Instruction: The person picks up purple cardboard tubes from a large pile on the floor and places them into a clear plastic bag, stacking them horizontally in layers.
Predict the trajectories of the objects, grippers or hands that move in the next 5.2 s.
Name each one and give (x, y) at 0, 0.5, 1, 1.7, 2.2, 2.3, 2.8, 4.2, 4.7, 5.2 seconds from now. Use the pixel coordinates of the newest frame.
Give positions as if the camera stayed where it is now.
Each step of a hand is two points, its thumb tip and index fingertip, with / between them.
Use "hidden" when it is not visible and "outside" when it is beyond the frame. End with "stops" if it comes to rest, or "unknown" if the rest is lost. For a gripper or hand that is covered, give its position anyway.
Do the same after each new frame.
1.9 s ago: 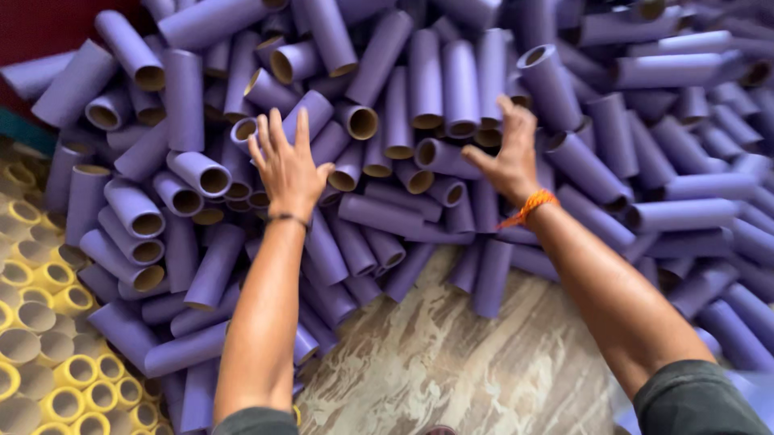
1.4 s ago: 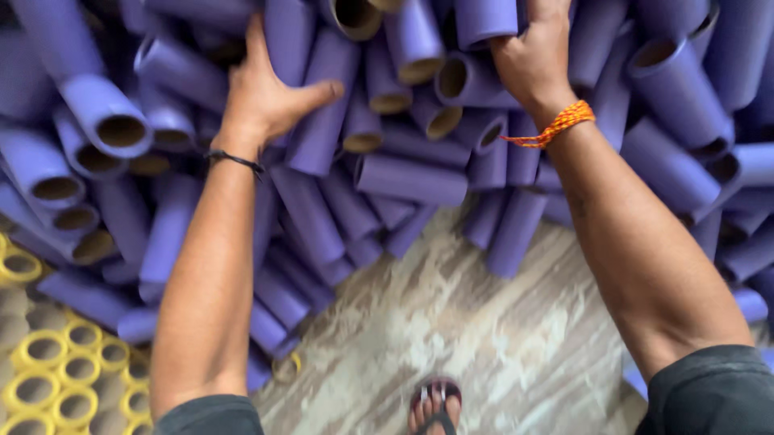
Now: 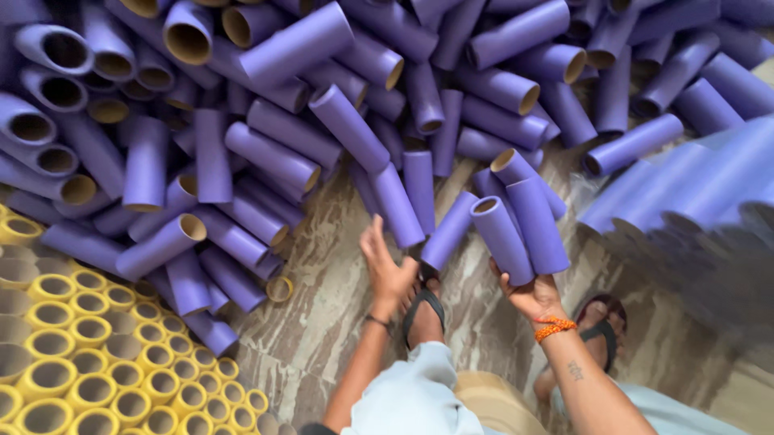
clear plastic bag of tubes: (689, 224) (689, 224) (689, 224) (689, 224) (689, 224) (689, 224) (689, 224) (689, 224) outside outside
bunch of purple cardboard tubes: (520, 232) (550, 218) (514, 204) (510, 206) (486, 176) (482, 192) (498, 230) hidden hidden hidden
bunch of purple cardboard tubes: (397, 205) (424, 266) (412, 254) (333, 250) (359, 206) (366, 205) (360, 239) hidden hidden hidden
left hand: (407, 252)/(378, 217) (401, 282)/(408, 275) (392, 269)/(399, 259) (355, 278)/(336, 266) (378, 231)/(368, 224) (369, 226)/(365, 216) (345, 262)/(350, 251) unknown
right hand: (542, 247)/(514, 240) (570, 241)/(551, 227) (552, 221)/(537, 212) (545, 215)/(530, 201) (479, 226)/(490, 216) (476, 226)/(496, 211) (510, 255)/(496, 230) unknown

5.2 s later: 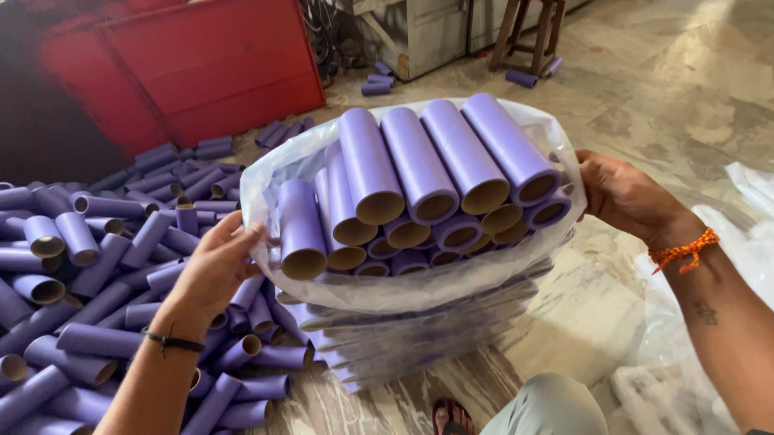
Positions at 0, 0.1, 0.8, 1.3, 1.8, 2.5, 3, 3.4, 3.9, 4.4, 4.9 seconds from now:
clear plastic bag of tubes: (411, 266) (413, 268) (417, 250) (397, 260) (388, 238) (425, 251) (433, 241) (446, 236) (371, 346) stops
bunch of purple cardboard tubes: (478, 163) (478, 163) (478, 163) (480, 151) (475, 160) (494, 169) (494, 169) (494, 169) hidden hidden hidden
bunch of purple cardboard tubes: (341, 196) (341, 196) (341, 196) (341, 196) (341, 196) (341, 196) (277, 201) (304, 210) hidden hidden hidden
left hand: (256, 226)/(265, 222) (257, 234)/(264, 228) (216, 182)/(185, 143) (527, 175)/(539, 148) (580, 163)/(576, 168) (259, 182)/(259, 180) (216, 135)/(212, 113) (230, 136)/(224, 112) (165, 309)/(151, 313) outside outside
right hand: (581, 161)/(561, 159) (577, 175)/(562, 169) (612, 98)/(615, 91) (636, 78)/(654, 33) (597, 89)/(598, 59) (433, 191)/(426, 143) (288, 164)/(283, 155) (303, 221)/(286, 199) (235, 289)/(207, 282) outside outside

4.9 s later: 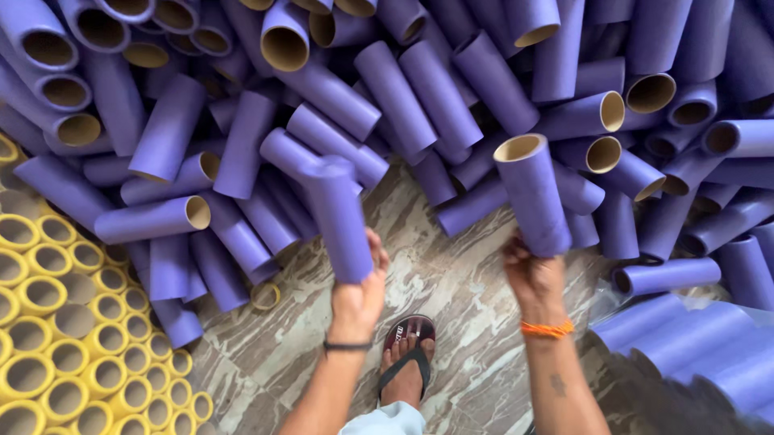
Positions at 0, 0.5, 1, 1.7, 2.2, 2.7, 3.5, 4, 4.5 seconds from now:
bunch of purple cardboard tubes: (532, 196) (503, 173) (437, 124) (408, 131) (389, 134) (343, 169) (554, 369) (607, 396) hidden
bunch of purple cardboard tubes: (339, 220) (307, 239) (338, 149) (263, 246) (251, 181) (227, 252) (400, 303) (469, 295) hidden
left hand: (361, 248)/(359, 238) (307, 283)/(302, 273) (348, 187)/(360, 175) (269, 276)/(271, 263) (265, 224)/(264, 214) (244, 289)/(227, 280) (417, 319)/(422, 314) (497, 303)/(505, 300) unknown
right hand: (533, 220)/(526, 210) (525, 201)/(517, 188) (463, 152)/(441, 145) (428, 162)/(415, 157) (398, 175)/(398, 159) (356, 219)/(361, 184) (535, 375)/(524, 356) (578, 376)/(573, 363) unknown

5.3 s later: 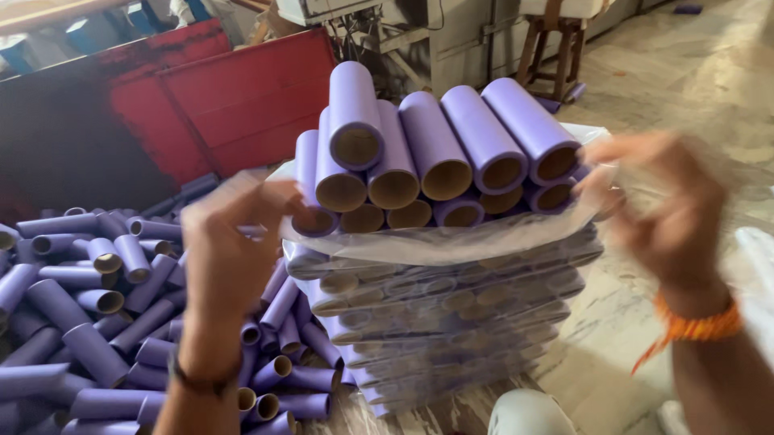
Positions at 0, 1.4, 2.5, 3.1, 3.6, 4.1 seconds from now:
clear plastic bag of tubes: (441, 284) (436, 273) (392, 349) stops
left hand: (303, 197)/(299, 170) (355, 149)/(339, 96) (241, 328)/(230, 326) outside outside outside
right hand: (588, 170)/(590, 150) (615, 100)/(585, 98) (422, 384)/(395, 375) outside outside outside

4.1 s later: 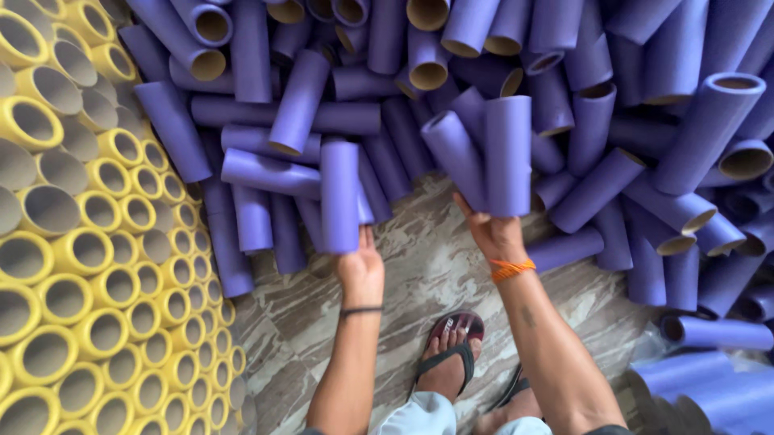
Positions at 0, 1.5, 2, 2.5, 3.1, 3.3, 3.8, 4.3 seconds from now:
bunch of purple cardboard tubes: (484, 155) (448, 193) (465, 254) (491, 273) (766, 333) hidden hidden hidden
bunch of purple cardboard tubes: (341, 197) (304, 278) (221, 236) (390, 286) (422, 216) (600, 429) hidden hidden
left hand: (340, 233)/(342, 224) (284, 304)/(288, 286) (195, 272)/(192, 255) (401, 296)/(409, 292) (400, 189)/(409, 160) outside unknown
right hand: (485, 194)/(485, 176) (473, 214)/(462, 203) (490, 260)/(497, 243) (487, 289)/(465, 260) outside unknown

